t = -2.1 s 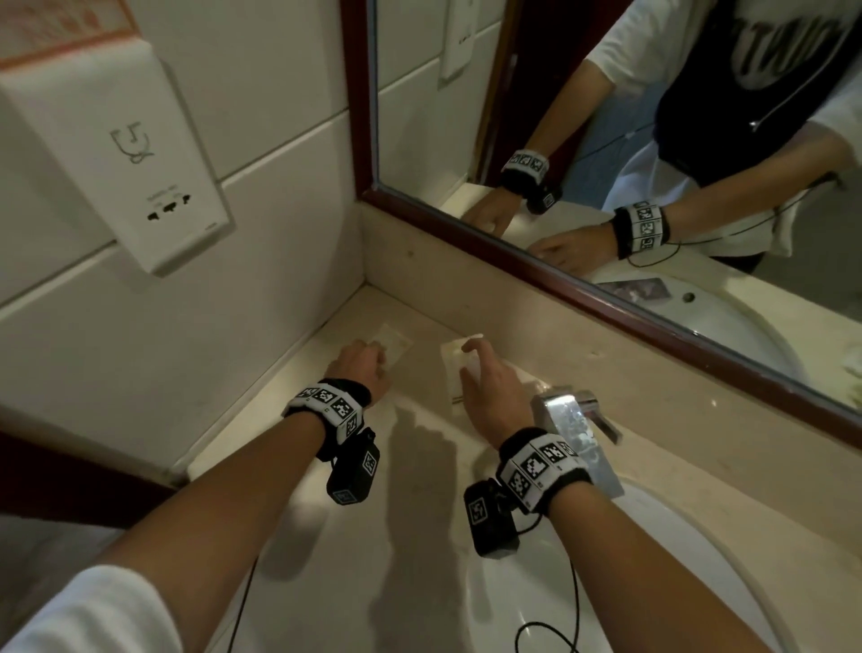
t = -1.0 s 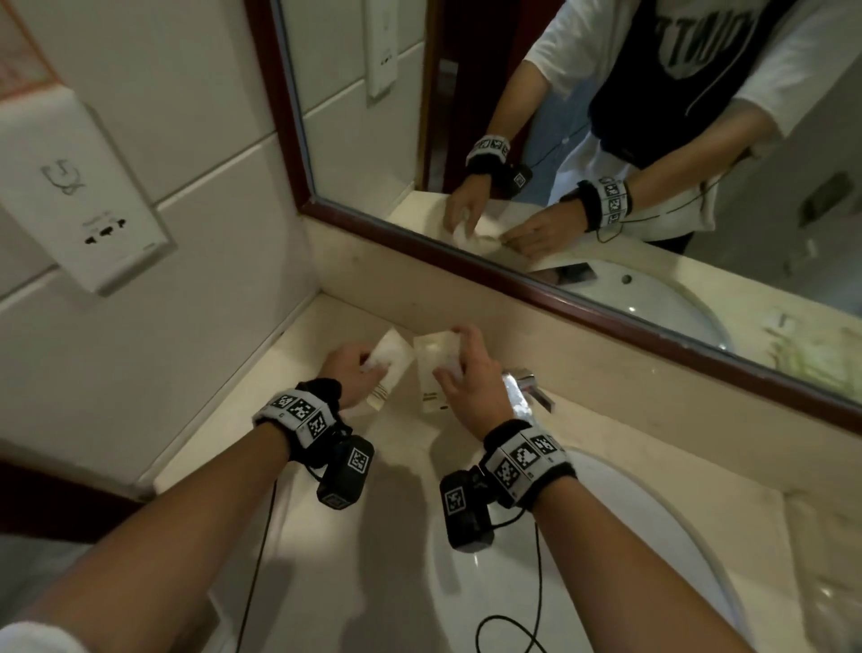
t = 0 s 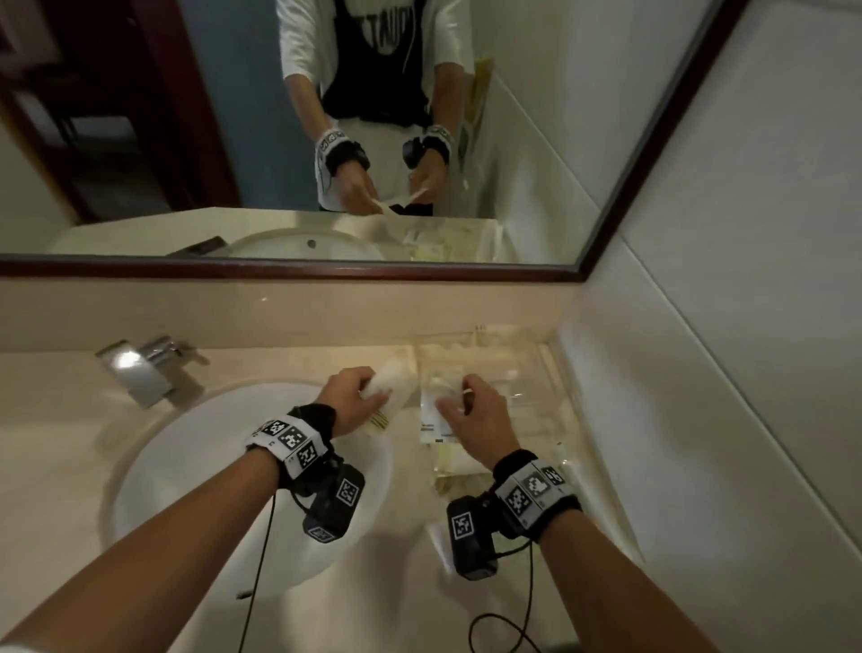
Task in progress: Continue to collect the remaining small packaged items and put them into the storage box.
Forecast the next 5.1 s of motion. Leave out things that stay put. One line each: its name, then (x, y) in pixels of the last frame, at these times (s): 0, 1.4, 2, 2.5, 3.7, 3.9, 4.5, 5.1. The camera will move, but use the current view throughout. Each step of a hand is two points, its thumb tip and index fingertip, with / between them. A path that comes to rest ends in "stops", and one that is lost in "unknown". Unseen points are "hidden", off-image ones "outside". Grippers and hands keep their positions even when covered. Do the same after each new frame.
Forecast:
small cream sachet with gold stripes: (391, 386) (454, 410) (473, 410) (502, 427) (525, 445) stops
small cream sachet with gold stripes: (439, 407) (467, 455) stops
left hand: (388, 393)/(381, 394) (456, 409)/(450, 405) (475, 408)/(468, 408) (508, 431)/(500, 426) (479, 430)/(483, 430) (479, 428)/(484, 428) (442, 438)/(439, 434) (434, 462)/(432, 450)
right hand: (440, 399)/(461, 407) (541, 448)/(525, 428) (532, 450)/(518, 428) (516, 423)/(517, 419) (540, 436)/(550, 432) (553, 432)/(559, 427) (573, 441)/(562, 418) (586, 451)/(572, 435)

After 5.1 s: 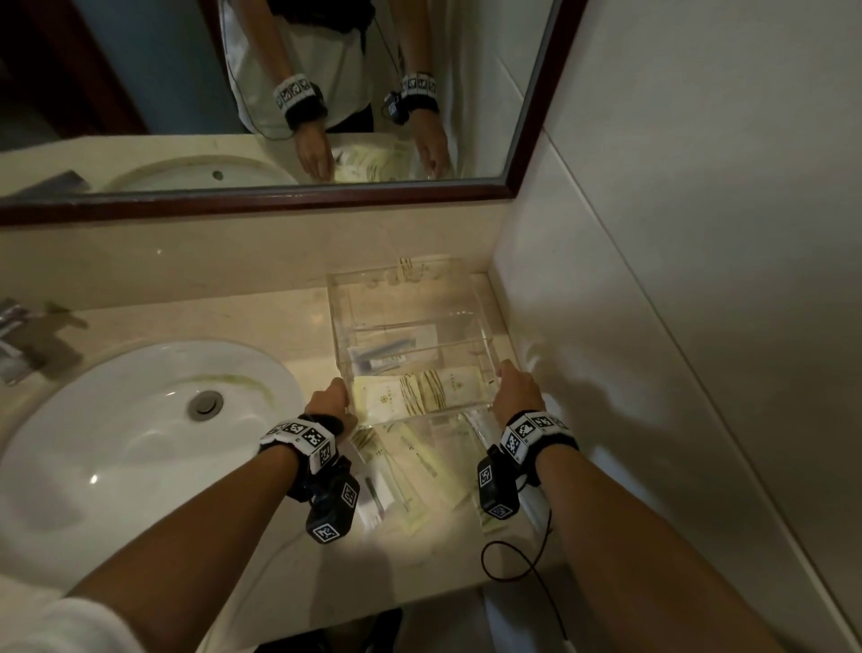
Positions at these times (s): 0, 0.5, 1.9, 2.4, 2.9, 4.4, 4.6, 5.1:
small white packet with a dark stripe: (372, 498) (372, 498) (374, 501) (338, 467) (324, 466) (360, 440) (366, 442) (369, 453)
long cream packet with gold stripes: (393, 485) (393, 485) (393, 485) (393, 485) (383, 471) (443, 418) (444, 418) (447, 424)
left hand: (347, 415)/(343, 403) (347, 422)/(349, 415) (333, 469)/(321, 475) (338, 477)/(331, 466) (321, 472)/(313, 464) (355, 438)/(351, 433) (361, 439)/(356, 438) (366, 449)/(361, 448)
right hand: (513, 389)/(501, 372) (519, 394)/(505, 378) (368, 483)/(381, 468) (372, 458)/(397, 465) (385, 494)/(395, 444) (461, 409)/(460, 408) (463, 411)/(462, 409) (467, 418)/(465, 419)

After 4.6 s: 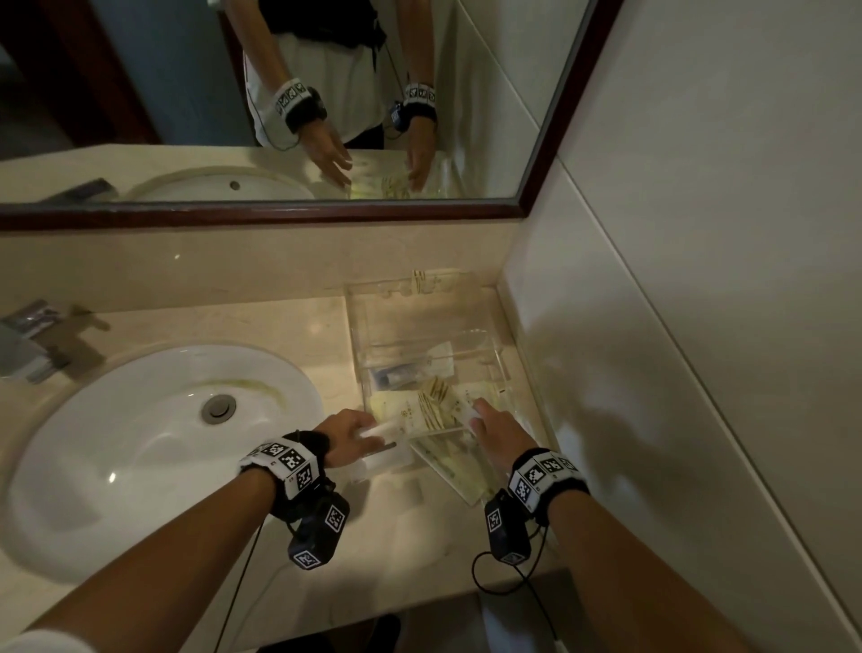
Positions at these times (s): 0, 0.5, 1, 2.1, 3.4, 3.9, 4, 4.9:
small white packet with a dark stripe: (385, 446) (388, 456) (389, 458) (371, 407) (381, 392) stops
long cream packet with gold stripes: (458, 424) (462, 430) (461, 435) (428, 382) (423, 370) (421, 369) (420, 369) (430, 368)
left hand: (381, 442)/(375, 441) (386, 452)/(379, 451) (384, 456)/(377, 457) (367, 409)/(362, 411) (378, 391)/(372, 393) stops
right hand: (478, 417)/(475, 415) (482, 424)/(479, 425) (480, 422)/(480, 427) (442, 373)/(438, 378) (441, 372)/(445, 377) (439, 372)/(440, 373) (441, 375)/(441, 377) (437, 385)/(434, 383)

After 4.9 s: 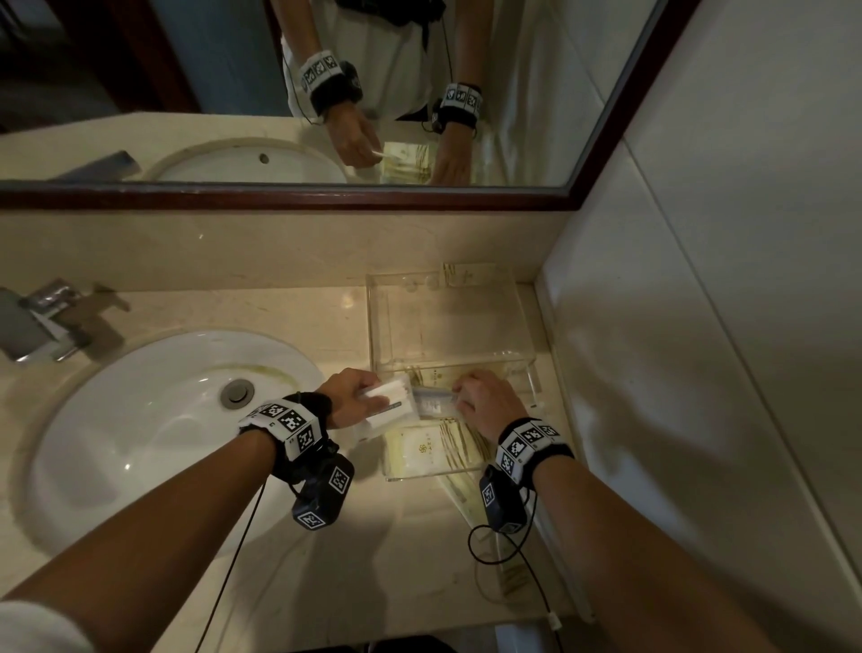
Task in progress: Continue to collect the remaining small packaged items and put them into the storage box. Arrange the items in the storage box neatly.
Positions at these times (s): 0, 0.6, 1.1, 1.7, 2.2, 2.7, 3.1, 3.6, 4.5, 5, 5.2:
small white packet with a dark stripe: (391, 403) (389, 403) (434, 405) (448, 432) (465, 429) (431, 442) (477, 426) (514, 382) (496, 395) stops
left hand: (385, 403)/(380, 403) (386, 403)/(379, 404) (423, 412)/(419, 403) (416, 433)/(414, 420) (453, 423)/(441, 420) (421, 436)/(409, 431) (461, 430)/(449, 436) (460, 406)/(457, 412) (449, 402)/(445, 408) (450, 457)/(444, 464) (441, 472)/(434, 478)
right hand: (458, 396)/(455, 392) (450, 391)/(451, 386) (451, 416)/(462, 413) (471, 433)/(471, 442) (500, 448)/(504, 475) (453, 484)/(474, 491) (491, 434)/(502, 446) (534, 383)/(530, 391) (504, 416)/(515, 425) (461, 510)/(480, 496) (469, 521)/(475, 486)

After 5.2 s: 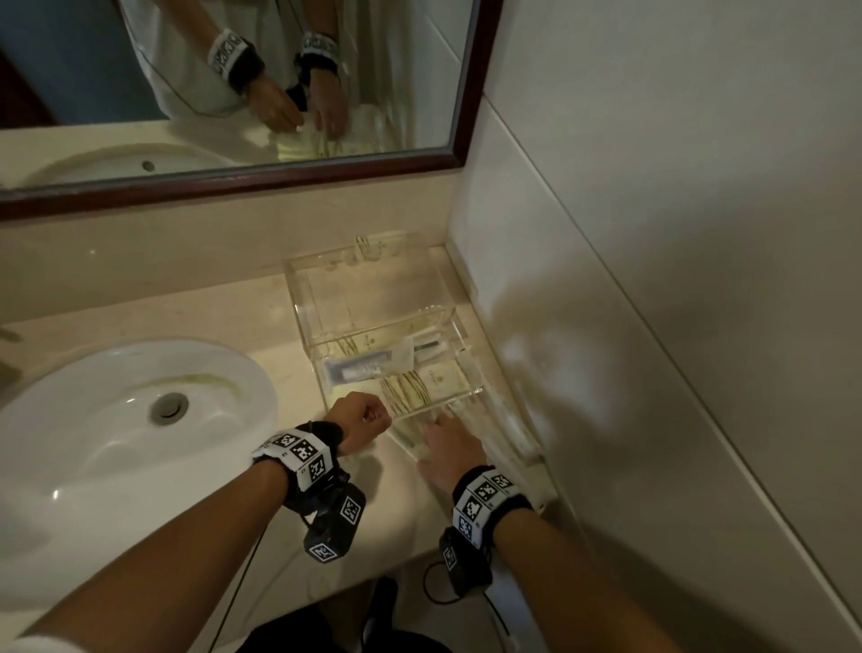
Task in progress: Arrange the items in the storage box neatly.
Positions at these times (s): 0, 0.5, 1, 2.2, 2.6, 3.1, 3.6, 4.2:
long cream packet with gold stripes: (411, 439) (399, 446) (396, 449) (383, 440) (371, 436) (379, 428) (378, 396) (376, 401)
long cream packet with gold stripes: hidden hidden hidden hidden (448, 444) (457, 443) (418, 404) (401, 404)
left hand: (387, 418)/(382, 425) (375, 441)/(370, 449) (371, 444)/(373, 433) (353, 437)/(344, 437) (341, 436)/(331, 438) (350, 427)/(342, 428) (343, 404)/(341, 401) (334, 415)/(354, 413)
right hand: (422, 458)/(423, 428) (393, 462)/(413, 451) (392, 481)/(409, 442) (415, 455)/(423, 415) (443, 460)/(460, 424) (454, 451)/(461, 442) (423, 389)/(421, 382) (395, 400)/(412, 389)

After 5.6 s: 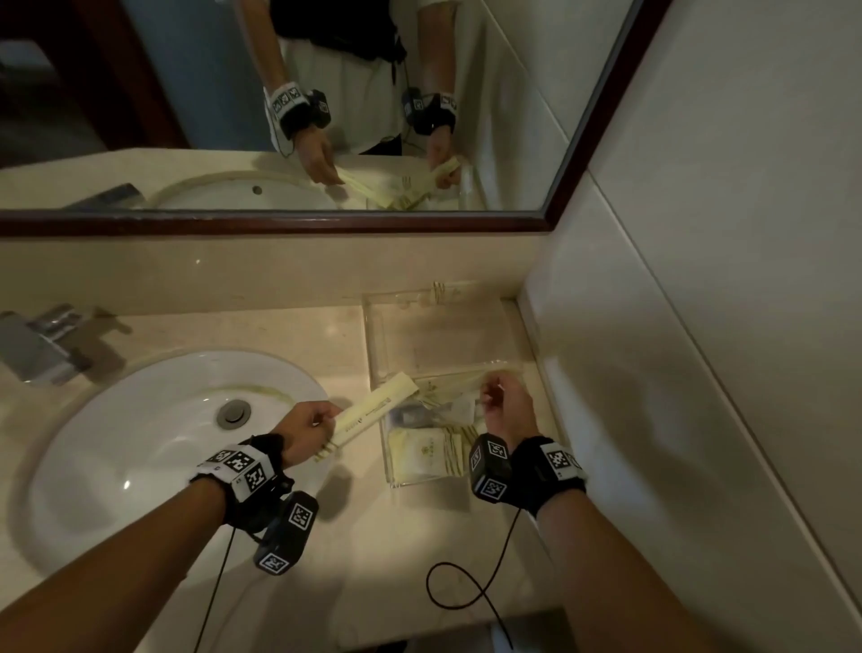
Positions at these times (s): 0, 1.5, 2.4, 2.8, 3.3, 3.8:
long cream packet with gold stripes: (368, 413) (391, 385) (443, 394) (449, 378) stops
long cream packet with gold stripes: (465, 386) (447, 384) (453, 376) hidden hidden hidden
left hand: (329, 420)/(345, 427) (355, 395)/(368, 399) (408, 402)/(410, 396) (405, 389)/(400, 386) (406, 386)/(407, 388) (394, 394)/(397, 392)
right hand: (486, 380)/(492, 379) (470, 371)/(468, 379) (479, 389)/(488, 386) (493, 378)/(494, 375) (492, 378)/(491, 377) (493, 383)/(496, 389)

